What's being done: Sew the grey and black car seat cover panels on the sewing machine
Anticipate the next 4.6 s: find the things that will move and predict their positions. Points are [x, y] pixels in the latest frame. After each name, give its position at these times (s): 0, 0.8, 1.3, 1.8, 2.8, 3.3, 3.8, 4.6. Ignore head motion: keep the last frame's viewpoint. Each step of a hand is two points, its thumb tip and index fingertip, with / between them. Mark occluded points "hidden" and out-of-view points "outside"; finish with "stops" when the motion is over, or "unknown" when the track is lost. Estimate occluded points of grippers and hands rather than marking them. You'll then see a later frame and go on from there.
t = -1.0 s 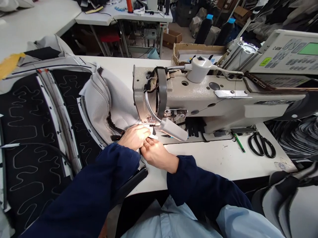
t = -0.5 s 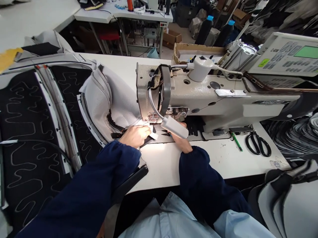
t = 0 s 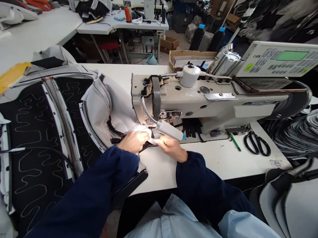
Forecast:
grey and black car seat cover: [67, 131] [69, 130] [73, 132] [73, 133] [75, 135] [72, 136] [73, 132] [75, 135]
blue thread snips: [183, 136] hidden hidden [179, 137] [177, 135] [181, 137] hidden hidden
left hand: [142, 140]/[148, 140] [141, 137]/[148, 137] [142, 135]/[149, 136] [142, 136]/[150, 134] [147, 134]/[149, 136] [149, 129]/[149, 131] [145, 127]/[145, 129] [151, 137]/[147, 144]
right hand: [155, 138]/[162, 147] [156, 143]/[153, 143] unknown

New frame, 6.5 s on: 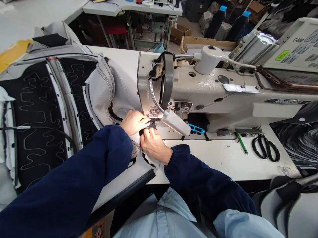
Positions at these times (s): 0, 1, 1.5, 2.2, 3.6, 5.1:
left hand: [147, 117]/[146, 124] [145, 124]/[148, 124] [145, 120]/[147, 121] [141, 129]/[140, 131] [143, 116]/[144, 118] [146, 125]/[149, 127]
right hand: [144, 138]/[144, 139] [144, 137]/[140, 130] [143, 137]/[141, 129] [143, 137]/[140, 128] [143, 138]/[140, 132] [144, 137]/[143, 138]

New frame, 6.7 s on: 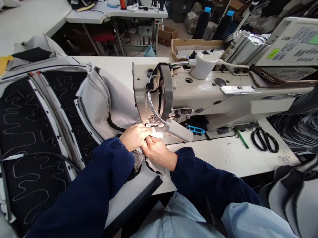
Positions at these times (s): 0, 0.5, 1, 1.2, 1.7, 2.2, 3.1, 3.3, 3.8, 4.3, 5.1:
grey and black car seat cover: [62, 127] [73, 119] [65, 132] [64, 131] [74, 116] [76, 114] [74, 111] [72, 113] [64, 117] [51, 132] outside
right hand: [145, 145]/[145, 145] [145, 145]/[144, 145] [145, 150]/[142, 144] [146, 151]/[141, 143] [139, 155]/[135, 145] [150, 150]/[147, 141] [151, 145]/[150, 136] [151, 144]/[151, 135] [153, 146]/[151, 136] [154, 145]/[150, 137] [134, 179]/[136, 166]

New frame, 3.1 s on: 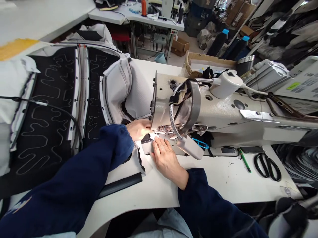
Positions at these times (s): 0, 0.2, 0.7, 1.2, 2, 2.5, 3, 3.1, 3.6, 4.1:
grey and black car seat cover: [83, 106] [82, 108] [75, 111] [59, 124] outside outside [27, 175] [43, 169] [60, 151] [60, 150]
left hand: [152, 130]/[152, 133] [153, 128]/[154, 131] [152, 131]/[152, 132] [125, 112]/[126, 106] [42, 198]/[62, 187] [124, 158]/[136, 150] [141, 143]/[145, 134] [146, 140]/[149, 133] [144, 134]/[145, 131] [141, 135]/[142, 133]
right hand: [153, 152]/[152, 142] [152, 151]/[153, 141] [154, 153]/[153, 143] [155, 153]/[152, 143] [129, 187]/[134, 172] [133, 164]/[138, 159] [158, 147]/[156, 148] [163, 145]/[161, 144] [164, 146]/[162, 145] [160, 146]/[160, 150]

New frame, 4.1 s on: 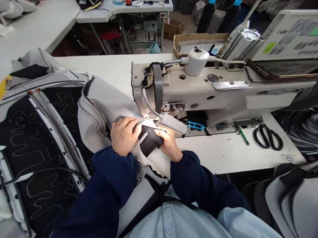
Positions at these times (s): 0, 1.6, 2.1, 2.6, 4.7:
grey and black car seat cover: [72, 142] outside stops
thin sewing thread: hidden hidden hidden [126, 172] [139, 178]
left hand: [136, 124]/[138, 123] [153, 120]/[154, 124] unknown
right hand: [154, 131]/[155, 135] [179, 156]/[174, 154] [177, 105]/[180, 103] [176, 104]/[180, 103] [175, 110]/[182, 109]

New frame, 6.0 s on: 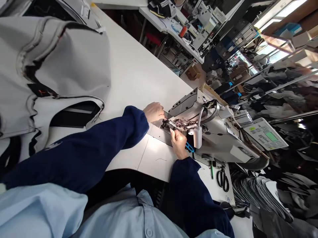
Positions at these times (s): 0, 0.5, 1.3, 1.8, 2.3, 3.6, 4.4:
blue thread snips: [189, 147] [189, 147] [189, 147] [189, 147] [189, 147] [193, 152] [199, 191]
thin sewing thread: [167, 127] [166, 127] [177, 165] [180, 140] [168, 168] hidden hidden
left hand: [165, 117]/[158, 118] [162, 123]/[160, 126] [167, 140]/[166, 143] [169, 140]/[165, 142] [167, 207]/[166, 213] [176, 162]/[177, 161] [182, 177]/[173, 175]
right hand: [171, 130]/[173, 139] [170, 128]/[170, 129] [184, 184]/[181, 189] [200, 126]/[202, 126] [204, 123]/[199, 125] [195, 151]/[189, 149] [198, 196]/[197, 181]

